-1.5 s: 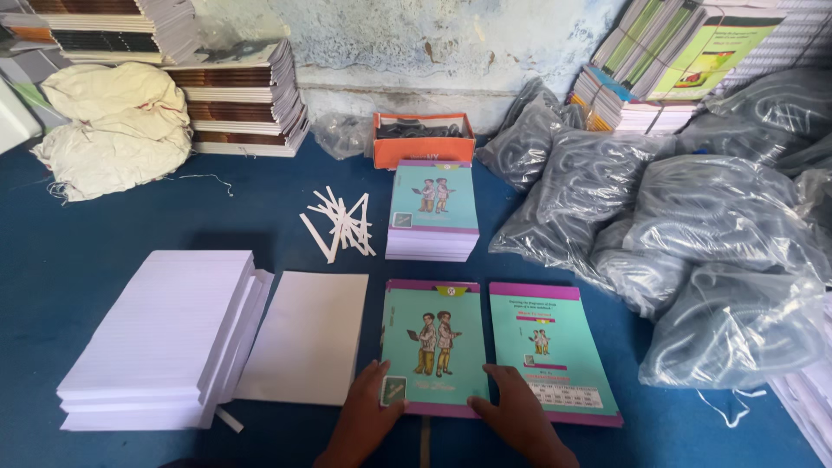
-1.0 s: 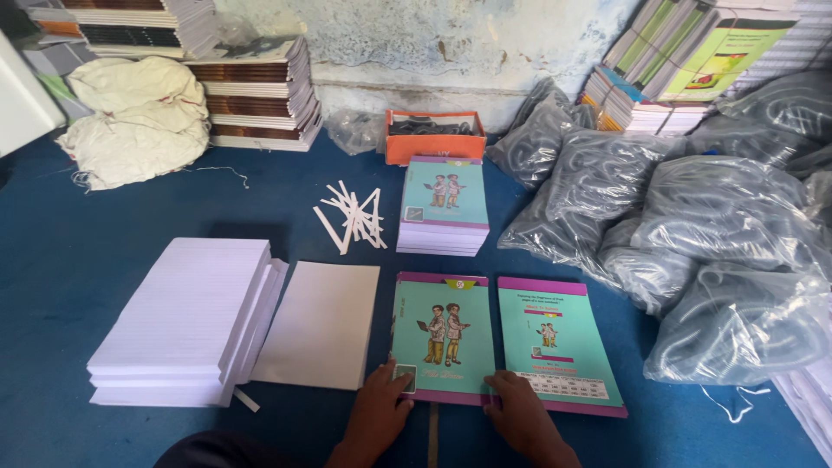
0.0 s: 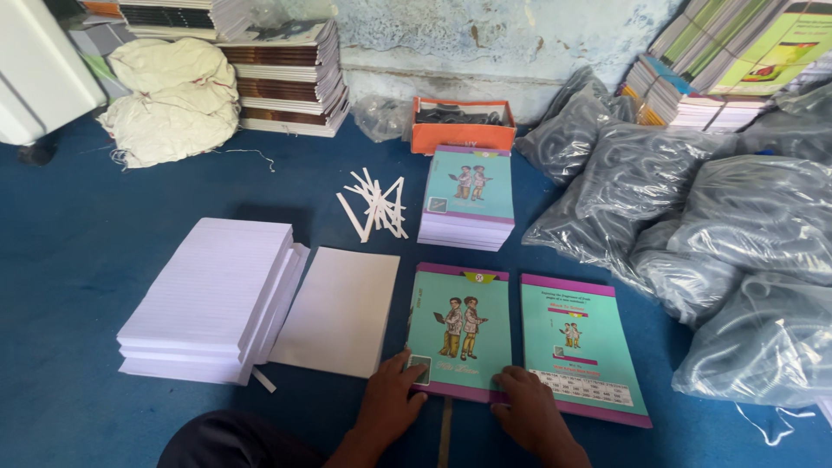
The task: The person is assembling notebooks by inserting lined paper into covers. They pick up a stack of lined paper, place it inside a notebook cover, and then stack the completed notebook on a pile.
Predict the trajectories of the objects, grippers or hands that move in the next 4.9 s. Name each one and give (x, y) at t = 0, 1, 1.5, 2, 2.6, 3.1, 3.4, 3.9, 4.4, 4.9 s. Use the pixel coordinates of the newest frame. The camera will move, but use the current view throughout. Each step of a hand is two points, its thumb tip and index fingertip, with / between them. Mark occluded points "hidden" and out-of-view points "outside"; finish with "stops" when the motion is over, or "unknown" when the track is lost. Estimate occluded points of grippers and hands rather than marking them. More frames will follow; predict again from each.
bundle of lined paper: (209, 281) (209, 281) (209, 281) (203, 279) (201, 280) (191, 278) (180, 272) (170, 271) (165, 269) (162, 268)
left hand: (424, 399)/(423, 366) (252, 315)/(235, 292) (249, 338)/(223, 310) (238, 326)/(226, 310) (233, 318)/(220, 318) (227, 321)/(220, 315) (224, 321)/(219, 316) (228, 320)/(218, 316) (226, 323)/(218, 317) (214, 320)/(207, 318)
right hand: (494, 409)/(495, 380) (487, 391)/(493, 361) (486, 391)/(492, 362) (486, 392)/(492, 365) (486, 385)/(491, 358) (370, 331)/(374, 322) (286, 291)/(292, 303) (247, 273)/(253, 293) (232, 274)/(240, 292) (232, 258)/(240, 273)

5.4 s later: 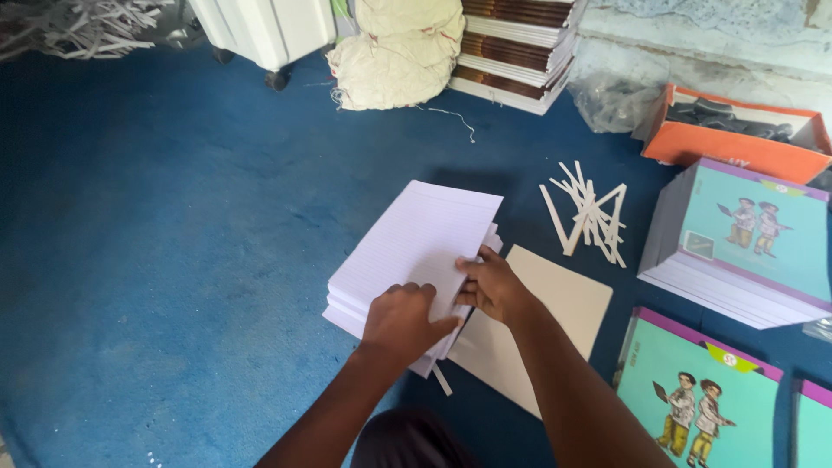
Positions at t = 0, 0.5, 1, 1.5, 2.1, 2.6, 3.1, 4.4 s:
bundle of lined paper: (419, 254) (438, 240) (553, 275) (679, 403) (674, 427) (670, 420) (666, 416) (687, 428)
teal front cover with two students: (693, 413) (693, 413) (693, 413) (693, 413) (693, 413) (693, 413) (739, 440) outside
left hand: (452, 324)/(425, 312) (375, 251)/(364, 240) (495, 264)/(480, 269) (616, 370)/(604, 375) (624, 413)/(594, 382) (620, 409)/(595, 375) (617, 404)/(590, 373) (643, 411)/(615, 385)
right hand: (459, 260)/(460, 249) (479, 252)/(482, 238) (612, 296)/(605, 273) (754, 435)/(731, 397) (748, 455)/(729, 431) (774, 444)/(752, 442) outside outside

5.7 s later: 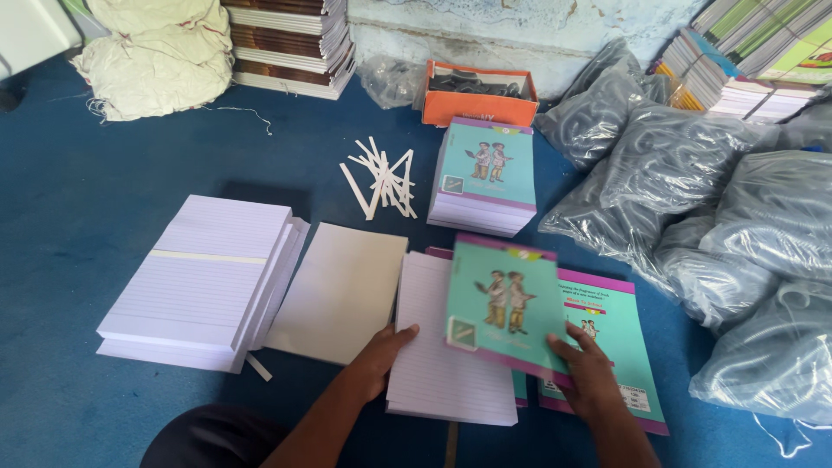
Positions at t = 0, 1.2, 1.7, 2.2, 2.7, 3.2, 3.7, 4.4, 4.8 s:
bundle of lined paper: (445, 351) (455, 335) stops
teal front cover with two students: (506, 306) (591, 337) (591, 337) (591, 337) (591, 337) (591, 337) (591, 337) (601, 341) (619, 314)
right hand: (552, 338)/(559, 325) (638, 364)/(677, 348) (500, 355)/(524, 334) (499, 359)/(516, 335) (498, 359)/(516, 335) (498, 359)/(516, 336) (588, 347)/(629, 356) (627, 376)/(681, 382) (669, 350)/(687, 342)

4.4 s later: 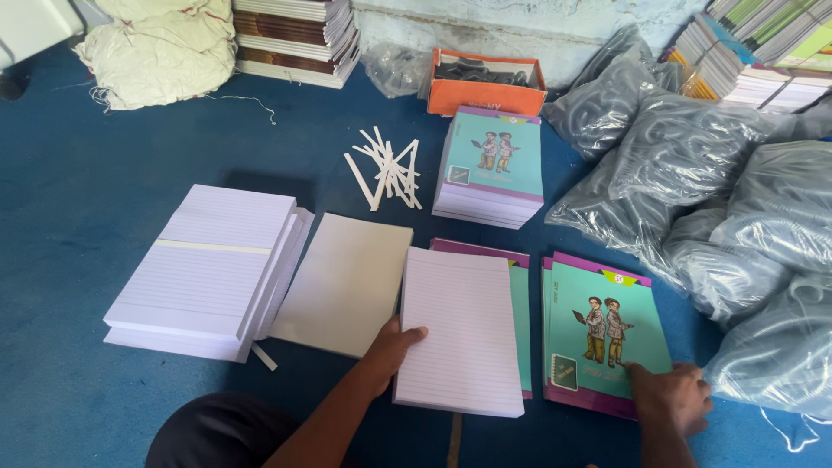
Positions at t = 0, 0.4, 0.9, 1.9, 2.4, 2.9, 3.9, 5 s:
bundle of lined paper: (458, 329) (461, 328) (424, 361) (457, 403) stops
teal front cover with two students: (605, 333) (623, 306) (497, 306) (473, 321) (467, 325) stops
teal back cover with table: hidden (646, 363) (646, 363) (646, 363) (646, 363) (646, 363) (646, 363) (626, 341)
left hand: (422, 329)/(414, 322) (426, 328)/(418, 322) (425, 326)/(421, 320) (409, 311)/(419, 318) (407, 312)/(416, 318) (406, 313)/(415, 318) (424, 321)/(422, 318) (425, 325)/(416, 308)
right hand: (629, 368)/(684, 374) (674, 342)/(692, 335) (551, 339)/(557, 332) (512, 349)/(534, 338) (503, 356)/(524, 341) (499, 357)/(522, 343) (498, 358)/(523, 345) (545, 352)/(577, 340)

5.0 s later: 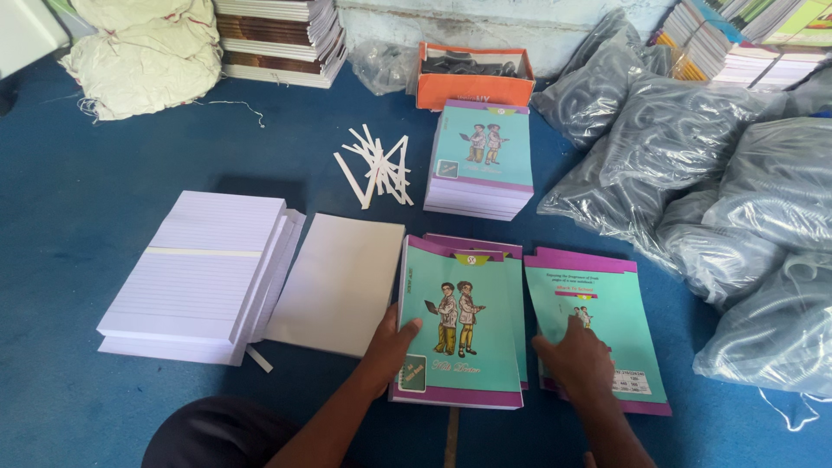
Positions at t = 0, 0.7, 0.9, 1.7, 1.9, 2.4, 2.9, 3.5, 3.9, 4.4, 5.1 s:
bundle of lined paper: (454, 402) (454, 402) (455, 403) (446, 387) (429, 363) (434, 373) (465, 389) (470, 393) (472, 396) stops
teal front cover with two students: (456, 321) (457, 320) (458, 320) (445, 305) (420, 283) (431, 290) (473, 305) (477, 310) (478, 313) (478, 317) (475, 319)
teal back cover with table: (588, 325) (616, 294) (626, 291) (604, 321) (587, 317) (510, 326) hidden hidden hidden hidden hidden
left hand: (416, 323)/(408, 306) (417, 322)/(412, 306) (418, 322)/(412, 304) (404, 310)/(399, 294) (381, 295)/(381, 281) (389, 300)/(394, 287) (430, 307)/(431, 291) (436, 310)/(430, 293) (437, 313)/(432, 296) (439, 315)/(435, 299) (407, 317)/(396, 311)
right hand: (538, 344)/(569, 331) (636, 307)/(634, 304) (659, 301)/(668, 275) (654, 326)/(653, 314) (638, 324)/(645, 315) (546, 328)/(545, 322) (531, 328)/(528, 314) (546, 312)/(527, 324) (541, 314)/(522, 326) (518, 328)/(520, 328) (514, 332)/(523, 325)

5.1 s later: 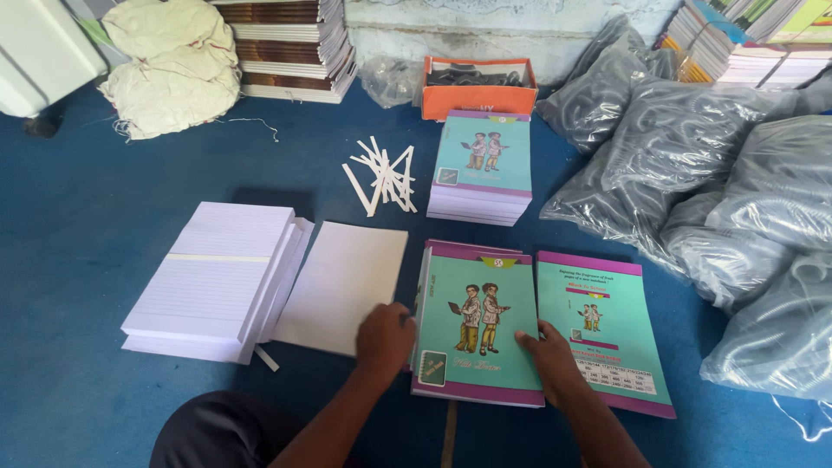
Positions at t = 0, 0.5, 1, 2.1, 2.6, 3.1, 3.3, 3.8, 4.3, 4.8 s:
bundle of lined paper: (476, 402) (475, 403) (475, 402) (491, 403) (498, 404) (473, 401) (472, 401) (475, 401) (478, 403) (505, 242)
teal front cover with two students: (480, 321) (479, 322) (479, 320) (479, 318) (478, 319) (477, 322) (477, 321) (477, 321) (479, 322) (482, 292)
clear plastic sheet: (342, 287) (342, 287) (340, 290) (430, 325) (446, 330) (455, 328) (459, 327) (478, 324) (479, 323) (479, 292)
left hand: (412, 318)/(402, 312) (383, 341)/(351, 311) (358, 320)/(358, 321) (492, 355)/(469, 353) (498, 358)/(499, 357) (408, 338)/(385, 319) (408, 335)/(394, 312) (426, 331)/(415, 314) (433, 333)/(417, 307) (423, 290)/(400, 264)
right hand: (518, 332)/(528, 326) (518, 334)/(528, 327) (518, 335)/(530, 328) (518, 334)/(528, 327) (516, 333)/(522, 326) (515, 332)/(524, 326) (516, 333)/(525, 328) (513, 330)/(521, 332) (514, 334)/(526, 329) (516, 285)/(514, 257)

